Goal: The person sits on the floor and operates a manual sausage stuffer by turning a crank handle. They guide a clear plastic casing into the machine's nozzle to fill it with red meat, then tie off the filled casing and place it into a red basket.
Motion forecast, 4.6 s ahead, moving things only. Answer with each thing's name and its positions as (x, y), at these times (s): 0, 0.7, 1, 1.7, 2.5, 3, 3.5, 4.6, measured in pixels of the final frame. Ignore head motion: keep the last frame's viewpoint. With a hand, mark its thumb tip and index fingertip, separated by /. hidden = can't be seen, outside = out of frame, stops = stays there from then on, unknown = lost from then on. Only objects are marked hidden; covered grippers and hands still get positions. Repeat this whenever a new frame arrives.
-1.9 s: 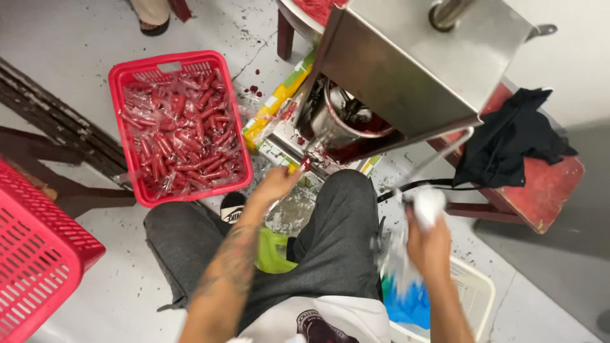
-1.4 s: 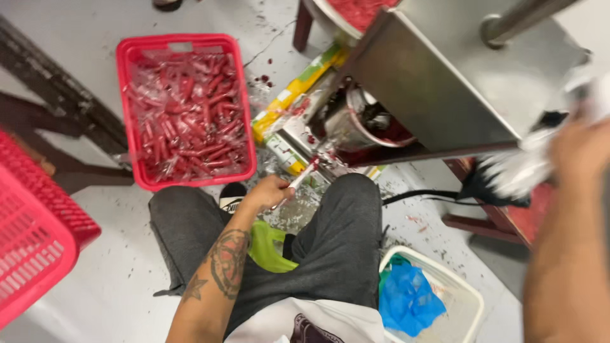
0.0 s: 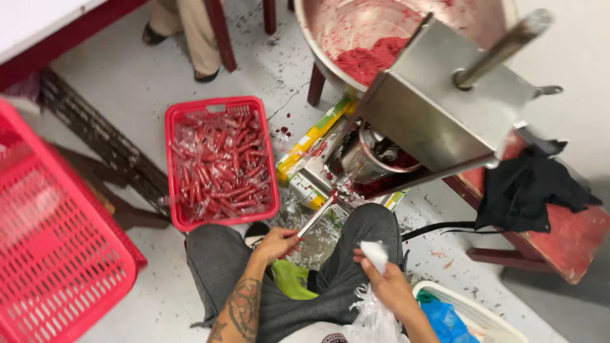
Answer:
bundle of clear plastic casings: (376, 291) (354, 290) (351, 283) (381, 281) stops
single plastic sausage casing: hidden hidden (331, 243) (319, 275) (277, 246) (277, 247) (276, 244) (299, 238)
left hand: (300, 243)/(305, 243) (346, 254)/(339, 247) (328, 245)/(327, 238) (311, 259)/(300, 255) (277, 249)/(276, 243) (280, 248)/(276, 246) (279, 247)/(277, 245) (307, 235)/(307, 240)
right hand: (365, 267)/(357, 258) (338, 266)/(335, 255) (339, 265)/(338, 264) (370, 252)/(371, 257) (369, 249)/(373, 253) (370, 251)/(373, 254) (367, 250)/(371, 254) (364, 249)/(368, 254)

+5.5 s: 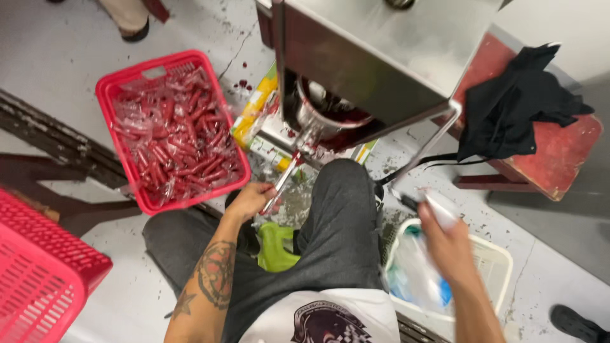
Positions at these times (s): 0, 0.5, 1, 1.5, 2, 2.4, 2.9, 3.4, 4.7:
metal crank handle with black grip: (410, 202) (502, 246) (486, 240) (423, 159) stops
bundle of clear plastic casings: (425, 252) (547, 279) (520, 273) (387, 235) (335, 266) (331, 259) (359, 238) stops
single plastic sausage casing: (271, 198) (262, 213) (260, 217) (250, 207) hidden hidden hidden hidden hidden
single plastic sausage casing: hidden hidden hidden hidden hidden (307, 217) (280, 226) (253, 215) (266, 220)
left hand: (277, 199)/(281, 203) (274, 205)/(276, 212) (273, 212)/(277, 216) (251, 205)/(255, 206) (325, 237)/(317, 227) (306, 219)/(309, 212) (282, 233)/(270, 221) (253, 223)/(253, 216) (272, 222)/(273, 222)
right hand: (427, 212)/(422, 222) (530, 268)/(506, 240) (503, 261)/(493, 238) (388, 218)/(398, 204) (312, 250)/(314, 246) (312, 233)/(313, 231) (347, 206)/(348, 210) stops

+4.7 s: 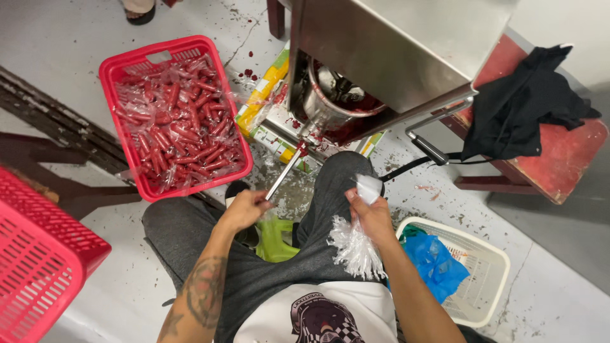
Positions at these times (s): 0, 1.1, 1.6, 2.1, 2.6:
bundle of clear plastic casings: (359, 229) (357, 229) (352, 226) (299, 227) (282, 229)
single plastic sausage casing: (267, 208) (272, 208) (265, 198) (268, 193) (264, 199)
left hand: (272, 210)/(273, 210) (269, 194)/(266, 197) (271, 193)/(269, 191) (268, 192)/(267, 185) (266, 200)/(265, 197)
right hand: (349, 197)/(349, 201) (347, 195)/(346, 202) (340, 198)/(341, 211) (284, 205)/(285, 206) (270, 208)/(275, 214)

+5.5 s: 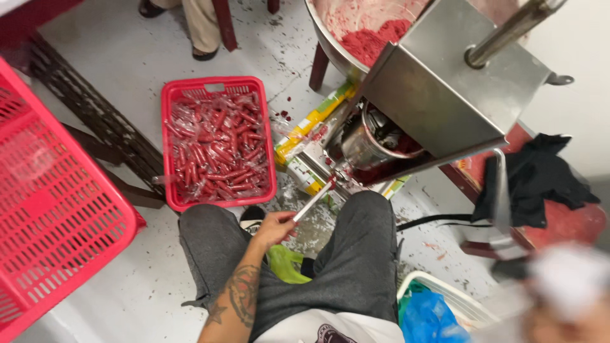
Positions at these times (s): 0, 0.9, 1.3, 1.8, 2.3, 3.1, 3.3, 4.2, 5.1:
metal crank handle with black grip: (511, 269) (450, 207) (450, 207) (450, 207) (450, 207) (450, 207) (450, 207) (559, 115) (519, 150)
bundle of clear plastic casings: (548, 295) (376, 291) (344, 282) (360, 282) (369, 271) (373, 267) (408, 260) (537, 162) (503, 184)
single plastic sausage casing: hidden hidden hidden (344, 244) (283, 255) (284, 227) (305, 207) (296, 216) (281, 229)
left hand: (295, 227)/(301, 220) (213, 251)/(186, 240) (333, 251)/(325, 243) (334, 248)/(337, 248) (284, 249)/(281, 242) (290, 230)/(288, 232) (310, 212)/(307, 217) (306, 214)/(307, 219) (295, 221)/(298, 224)
right hand: (548, 285)/(538, 274) (361, 262)/(357, 256) (327, 271)/(324, 253) (349, 259)/(348, 261) (359, 245)/(362, 247) (361, 240)/(365, 244) (410, 241)/(409, 240) (561, 131)/(567, 117) (511, 154)/(521, 160)

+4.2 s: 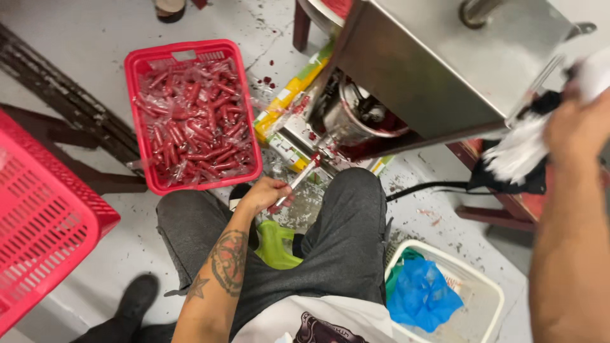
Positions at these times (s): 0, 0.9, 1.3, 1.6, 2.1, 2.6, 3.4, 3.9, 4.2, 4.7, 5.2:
metal crank handle with black grip: (575, 72) (524, 115) outside outside outside outside outside outside (598, 65) (425, 230) (429, 236)
bundle of clear plastic casings: (543, 129) (503, 154) (486, 220) (348, 278) (338, 256) (347, 259) (359, 247) (384, 216) (565, 120) (432, 277) (435, 282)
single plastic sausage casing: (281, 198) (267, 212) (269, 212) (235, 174) hidden hidden hidden hidden hidden hidden hidden
single plastic sausage casing: hidden hidden hidden hidden hidden (306, 236) (266, 209) (306, 165) (302, 169) (271, 206) (267, 211)
left hand: (292, 195)/(293, 200) (281, 204)/(284, 205) (282, 212)/(286, 207) (252, 186)/(240, 163) (321, 226)/(314, 220) (301, 221)/(290, 223) (269, 216)/(269, 213) (310, 167)/(302, 176) (309, 179)/(298, 190) (280, 199)/(283, 206) (279, 205)/(281, 211)
right hand: (575, 91)/(584, 74) (515, 120)/(525, 127) (483, 198)/(467, 194) (330, 245)/(333, 251) (311, 243)/(316, 234) (328, 242)/(333, 240) (343, 221)/(347, 225) (398, 187)/(393, 206) (593, 86)/outside (427, 245)/(430, 247) (434, 254)/(438, 267)

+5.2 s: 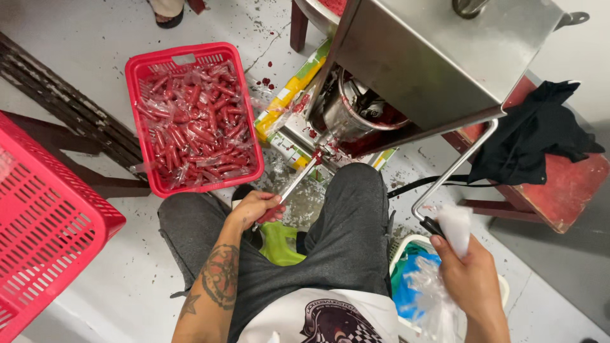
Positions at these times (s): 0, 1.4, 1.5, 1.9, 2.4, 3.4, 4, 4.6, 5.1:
metal crank handle with black grip: (433, 227) (456, 151) stops
bundle of clear plastic casings: (440, 272) (344, 257) (345, 259) (353, 249) (360, 244) (357, 244) (356, 243) (356, 243) (344, 249)
single plastic sausage casing: hidden hidden (324, 219) (306, 237) (256, 209) (259, 211) (263, 208) (271, 212) (278, 223)
left hand: (282, 203)/(285, 209) (323, 227)/(323, 218) (319, 222)/(324, 217) (302, 222)/(290, 222) (259, 209)/(257, 204) (268, 216)/(265, 208) (266, 211)/(266, 205) (273, 214)/(276, 210) (278, 222)/(280, 217)
right hand: (438, 244)/(443, 257) (328, 238)/(329, 236) (328, 236)/(329, 234) (339, 224)/(343, 228) (344, 217)/(349, 220) (342, 219)/(347, 220) (342, 218)/(347, 220) (341, 217)/(346, 220) (325, 232)/(326, 229)

